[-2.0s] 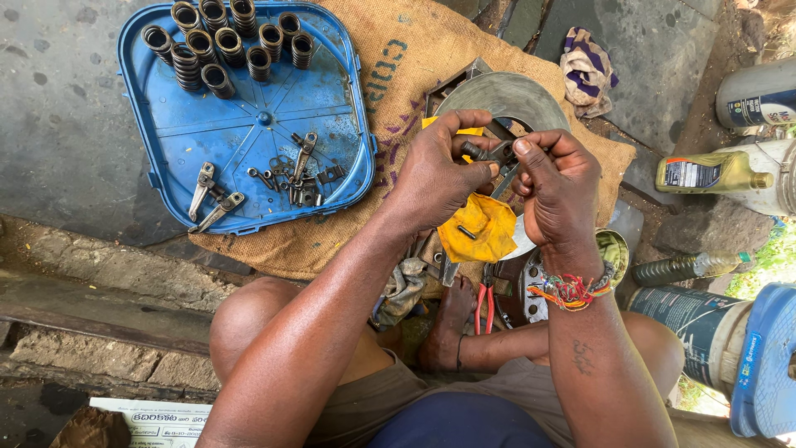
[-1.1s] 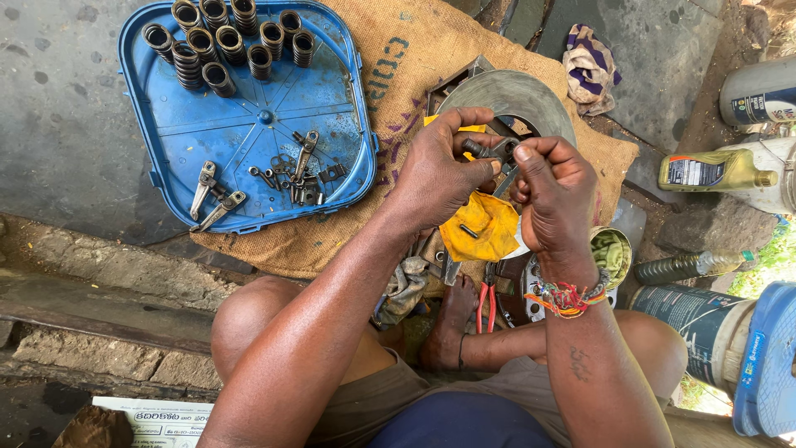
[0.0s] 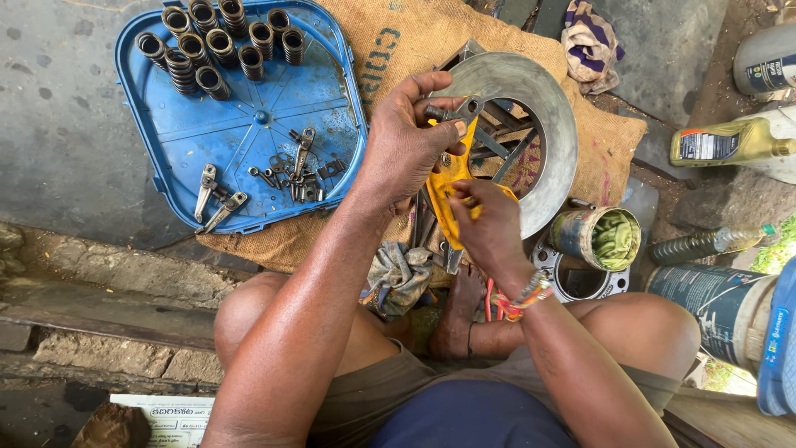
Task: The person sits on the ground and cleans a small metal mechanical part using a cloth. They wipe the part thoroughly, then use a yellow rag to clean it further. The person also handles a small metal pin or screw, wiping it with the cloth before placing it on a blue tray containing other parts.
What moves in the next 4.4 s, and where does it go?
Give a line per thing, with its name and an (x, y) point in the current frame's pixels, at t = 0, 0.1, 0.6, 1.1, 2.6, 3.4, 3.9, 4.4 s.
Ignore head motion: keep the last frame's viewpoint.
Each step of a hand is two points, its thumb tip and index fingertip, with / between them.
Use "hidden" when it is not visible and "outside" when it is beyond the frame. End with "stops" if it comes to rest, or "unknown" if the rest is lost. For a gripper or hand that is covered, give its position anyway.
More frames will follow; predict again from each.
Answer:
dark metal lever with threaded bolt: (455, 113) (451, 111) (447, 108) (452, 112) (441, 102) stops
left hand: (459, 130)/(445, 80) (454, 128)/(440, 78) (452, 122)/(443, 73) (456, 126)/(446, 75) (446, 117)/(433, 66) stops
right hand: (451, 198)/(457, 183) (484, 193)/(485, 183) (632, 255)/(616, 246) (608, 271)/(595, 256) (581, 243)/(574, 226) (434, 198)/(440, 159) (453, 182)/(447, 156) (439, 164)/(439, 134)

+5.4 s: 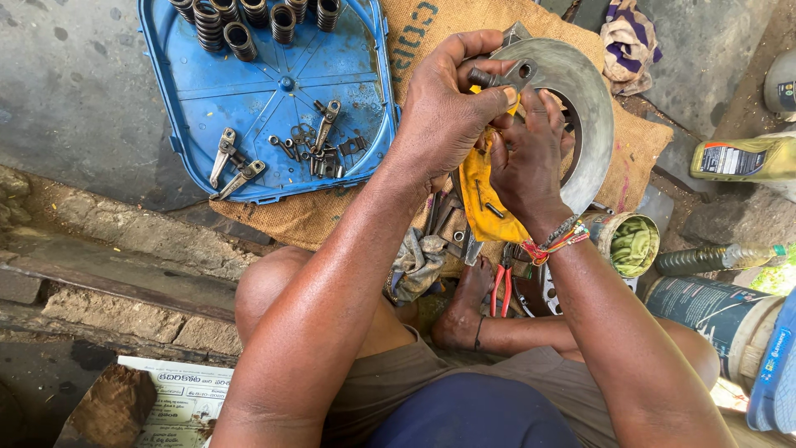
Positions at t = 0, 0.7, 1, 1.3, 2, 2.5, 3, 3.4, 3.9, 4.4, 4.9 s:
right hand: (493, 140)/(489, 118) (499, 132)/(497, 120) (493, 139)/(494, 118) (488, 158)/(479, 127) (499, 134)/(499, 121) (495, 143)/(492, 123) (508, 137)/(496, 117) (508, 137)/(497, 115) (491, 156)/(483, 126) (512, 126)/(505, 114) (491, 123)/(501, 120)

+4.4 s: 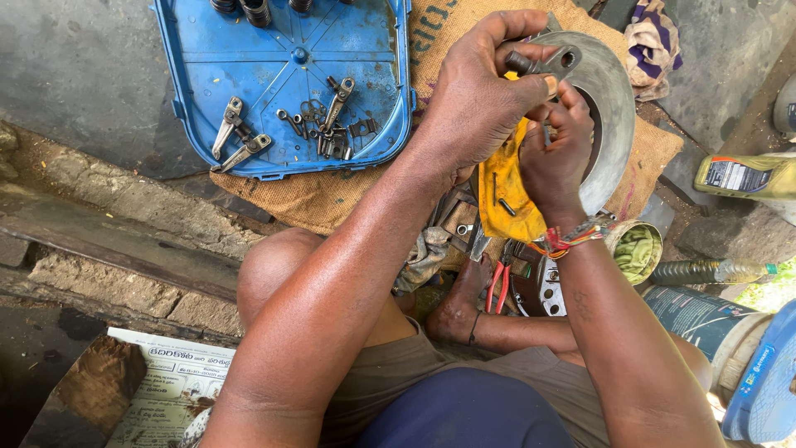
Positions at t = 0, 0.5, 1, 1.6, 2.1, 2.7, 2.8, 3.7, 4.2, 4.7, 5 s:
right hand: (533, 126)/(527, 112) (512, 120)/(524, 118) (520, 120)/(517, 118) (518, 132)/(522, 116) (526, 115)/(522, 114) (516, 120)/(513, 118) (515, 121)/(514, 120) (518, 122)/(509, 122) (514, 123)/(515, 119) stops

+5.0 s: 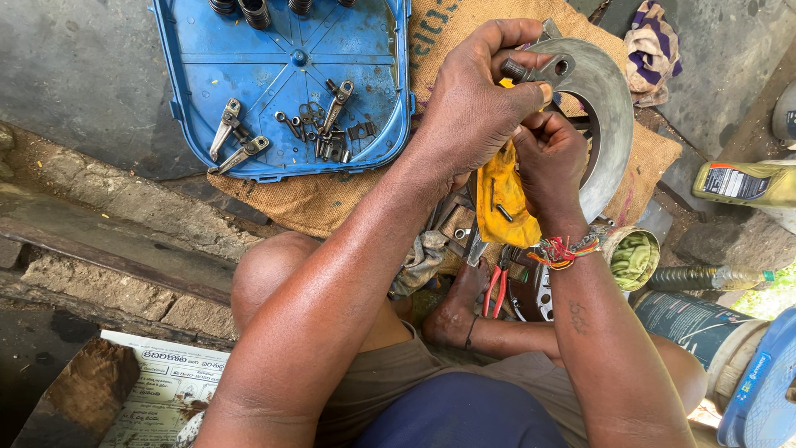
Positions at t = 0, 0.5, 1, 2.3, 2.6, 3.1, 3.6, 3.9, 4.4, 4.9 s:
dark metal lever with threaded bolt: (541, 72) (540, 74) (544, 79) (553, 145) stops
tiny metal pin: hidden hidden hidden (572, 161) (576, 158) (575, 156) (581, 155) (593, 152) (601, 144) (594, 145)
left hand: (542, 93)/(534, 33) (544, 91)/(538, 27) (542, 98)/(541, 38) (548, 165)/(559, 101) (548, 163)/(558, 103) (546, 162)/(556, 104) (545, 160)/(555, 106) (548, 165)/(556, 114) (549, 162)/(556, 108) (542, 164)/(551, 110)
right hand: (512, 128)/(516, 122) (512, 128)/(521, 123) (523, 124)/(527, 117) (587, 169)/(574, 161) (592, 173)/(583, 160) (577, 169)/(576, 158) (592, 167)/(583, 156) (608, 161)/(600, 156) (619, 162)/(612, 149) (629, 165)/(628, 168)

